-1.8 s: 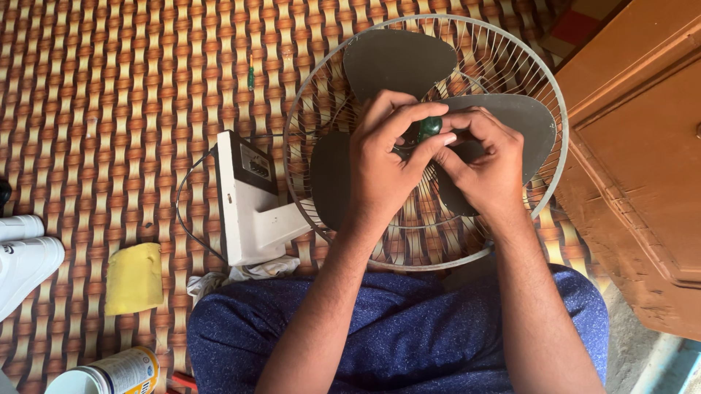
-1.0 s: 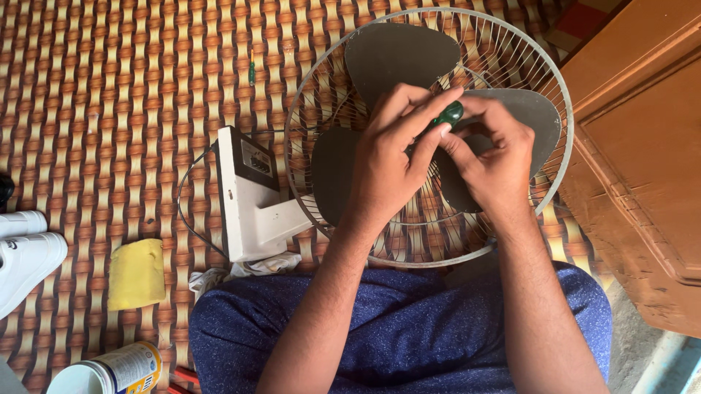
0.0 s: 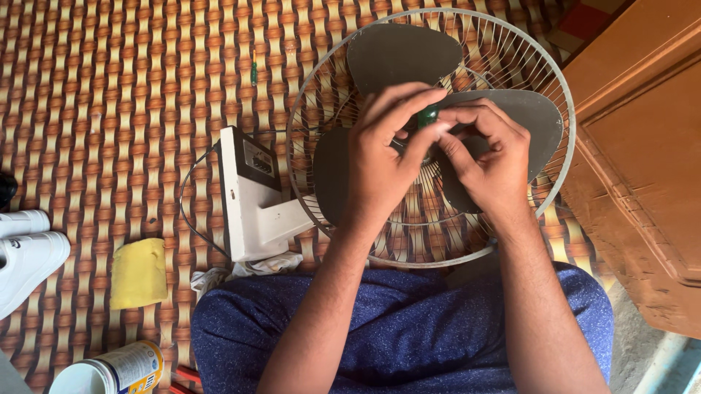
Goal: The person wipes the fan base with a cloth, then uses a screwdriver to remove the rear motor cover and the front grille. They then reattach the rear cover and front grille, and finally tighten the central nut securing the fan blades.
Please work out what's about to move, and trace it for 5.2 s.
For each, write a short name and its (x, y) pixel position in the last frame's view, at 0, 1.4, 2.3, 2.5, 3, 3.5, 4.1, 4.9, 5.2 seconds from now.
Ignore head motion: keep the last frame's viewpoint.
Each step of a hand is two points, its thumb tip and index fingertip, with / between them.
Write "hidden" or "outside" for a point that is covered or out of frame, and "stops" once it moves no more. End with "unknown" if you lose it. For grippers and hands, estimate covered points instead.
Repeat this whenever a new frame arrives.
green-handled screwdriver: (427, 116) (439, 114) (437, 113) (440, 113) (446, 119) (437, 117) stops
right hand: (436, 134)/(442, 116) (437, 134)/(444, 109) (438, 134)/(441, 102) (434, 141)/(439, 106) (437, 131)/(461, 109) (432, 140)/(441, 113) (433, 142)/(435, 111) (434, 139)/(446, 107) (432, 134)/(448, 115)

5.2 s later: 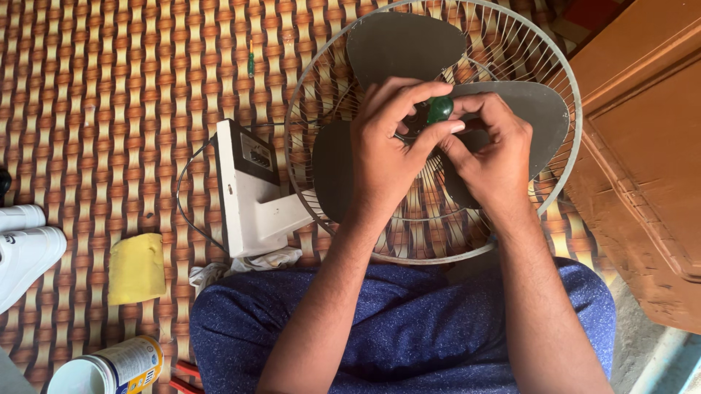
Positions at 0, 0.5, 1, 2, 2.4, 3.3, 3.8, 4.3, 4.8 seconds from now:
green-handled screwdriver: (438, 112) (437, 112) (444, 109) (399, 157) (342, 163) (342, 174) (344, 182) (351, 183) (352, 183)
left hand: (455, 121)/(444, 87) (456, 119)/(446, 87) (441, 119)/(430, 78) (403, 204)/(392, 174) (350, 189)/(367, 189) (345, 204)/(366, 204) (344, 210)/(363, 208) (350, 210)/(369, 210) (352, 211)/(370, 212)
right hand: (435, 128)/(452, 108) (428, 139)/(451, 106) (440, 128)/(454, 94) (406, 168)/(418, 132) (446, 160)/(442, 143) (418, 169)/(423, 154) (430, 164)/(428, 157) (426, 166)/(422, 153) (425, 170)/(421, 156)

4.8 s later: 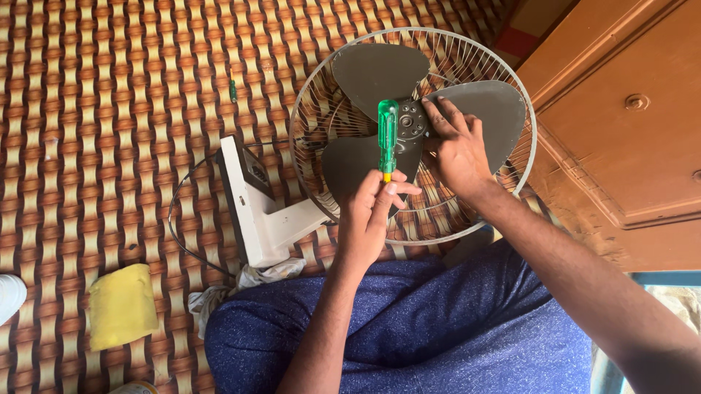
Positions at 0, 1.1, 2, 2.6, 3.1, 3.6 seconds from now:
green-handled screwdriver: (388, 159) (428, 258) (393, 301) (395, 300) (336, 279) (299, 257)
small metal screw: hidden hidden (414, 316) (413, 316) (393, 276) hidden
left hand: (393, 182)/(403, 184) (449, 289)/(440, 295) (416, 324)/(408, 316) (409, 321)/(409, 313) (345, 295)/(352, 288) (308, 273)/(321, 266)
right hand: (426, 156)/(421, 144) (453, 300)/(455, 281) (425, 326)/(421, 318) (419, 322)/(418, 314) (404, 282)/(397, 273) (354, 245)/(354, 240)

